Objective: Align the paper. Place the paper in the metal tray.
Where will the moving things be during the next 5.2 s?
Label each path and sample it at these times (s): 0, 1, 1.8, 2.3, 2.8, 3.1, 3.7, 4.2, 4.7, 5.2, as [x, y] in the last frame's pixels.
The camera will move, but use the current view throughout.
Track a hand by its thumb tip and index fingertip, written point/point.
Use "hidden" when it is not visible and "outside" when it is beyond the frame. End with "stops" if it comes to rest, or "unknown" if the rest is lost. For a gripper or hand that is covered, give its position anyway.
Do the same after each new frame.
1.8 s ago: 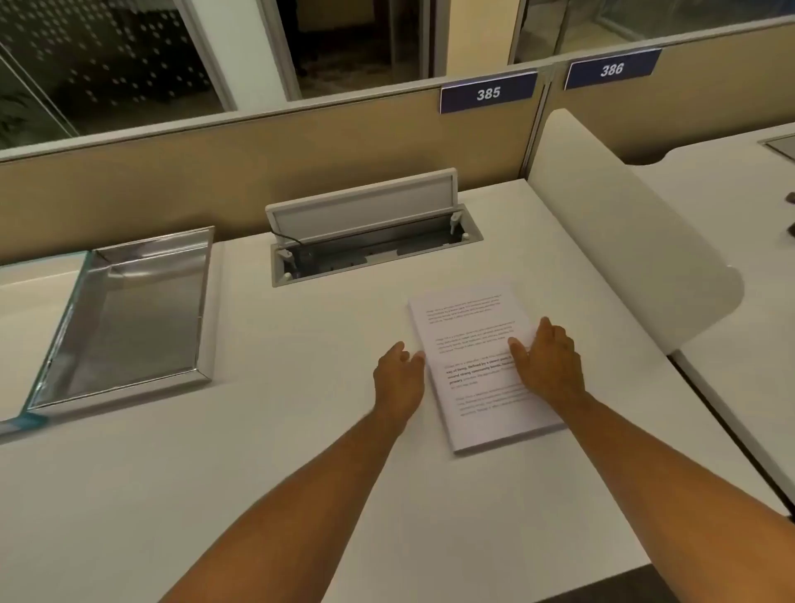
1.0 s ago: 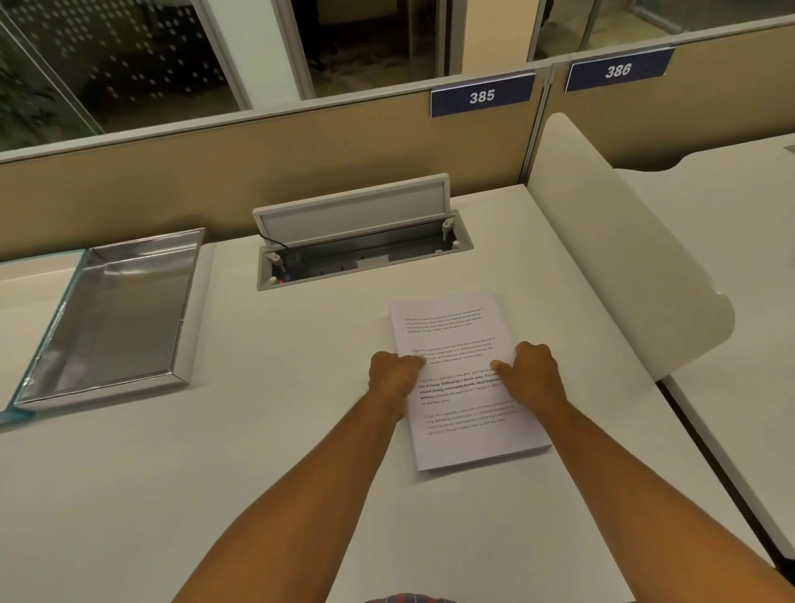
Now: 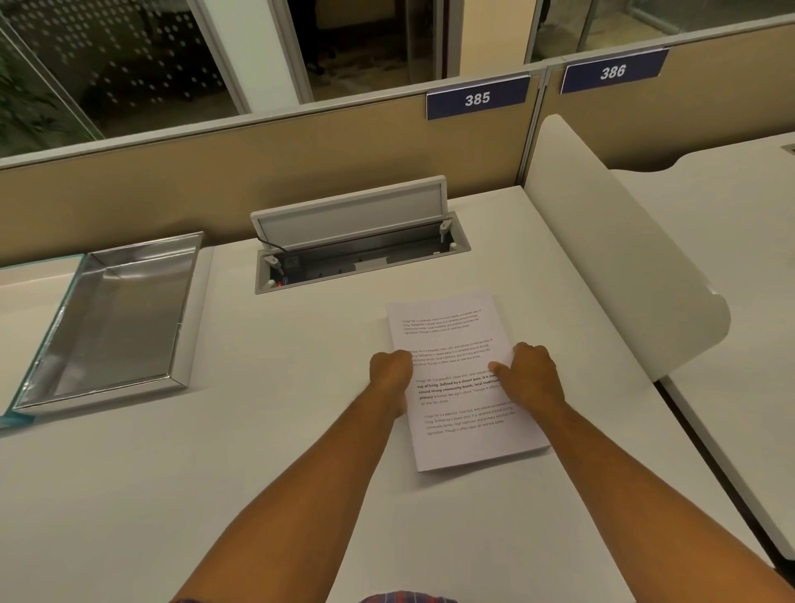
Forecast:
stack of printed paper: [463, 379] [318, 355] [237, 398] [246, 389] [108, 343] [70, 315] [111, 314] [110, 318] [95, 321] [60, 325]
left hand: [406, 364]/[416, 358] [250, 350]/[263, 335] [183, 404]/[183, 370] [194, 409]/[202, 384] [63, 355]/[79, 345] [28, 317]/[35, 320] [75, 318]/[94, 311] [75, 322]/[86, 319] [70, 328]/[80, 325] outside
right hand: [492, 363]/[515, 360] [399, 345]/[389, 330] [310, 398]/[318, 360] [323, 391]/[308, 383] [183, 325]/[188, 324] [136, 286]/[146, 296] [159, 297]/[163, 302] [151, 310]/[167, 310] [130, 331]/[161, 302] [110, 372]/[139, 361]

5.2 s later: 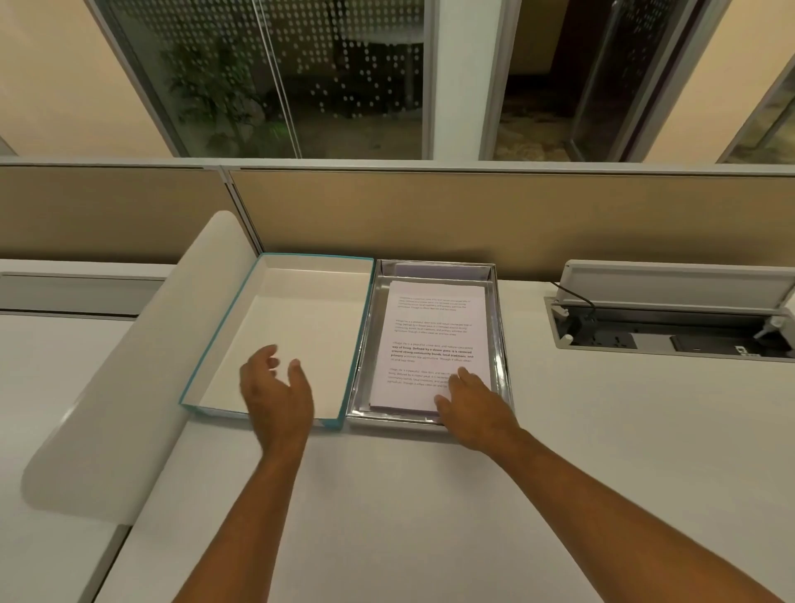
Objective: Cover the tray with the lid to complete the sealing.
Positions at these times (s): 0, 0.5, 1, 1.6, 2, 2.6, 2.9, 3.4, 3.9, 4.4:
teal and white box lid: [293, 336] [293, 336] [291, 332] [324, 292] [391, 299] [426, 323] [427, 326] [434, 319] [433, 327] [433, 336]
left hand: [292, 364]/[273, 353] [264, 402]/[235, 427] [270, 394]/[245, 394] [317, 378]/[271, 348] [389, 388]/[369, 351] [383, 383]/[357, 366] [357, 374]/[362, 383] [365, 362]/[363, 358] [358, 374]/[363, 376] [361, 393]/[358, 403]
right hand: [442, 402]/[453, 394] [438, 404]/[454, 387] [435, 404]/[453, 383] [429, 384]/[442, 370] [462, 292]/[455, 294] [492, 354]/[504, 349] [503, 359]/[506, 358] [511, 351]/[508, 362] [503, 365]/[506, 370] [501, 380]/[507, 380]

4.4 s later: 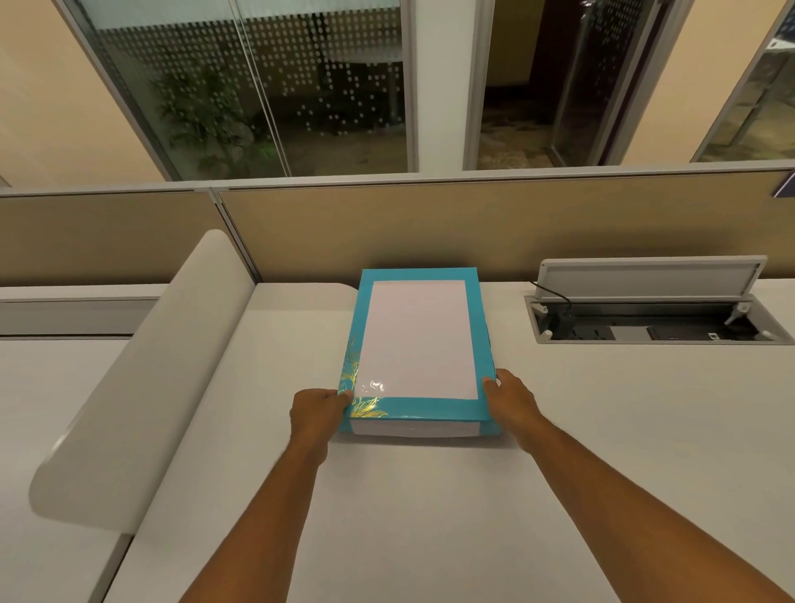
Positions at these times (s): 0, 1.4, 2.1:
left hand: [350, 395]/[347, 404] [430, 310]/[402, 282] [425, 317]/[399, 288]
right hand: [482, 375]/[490, 376] [437, 379]/[461, 347] [439, 379]/[462, 347]

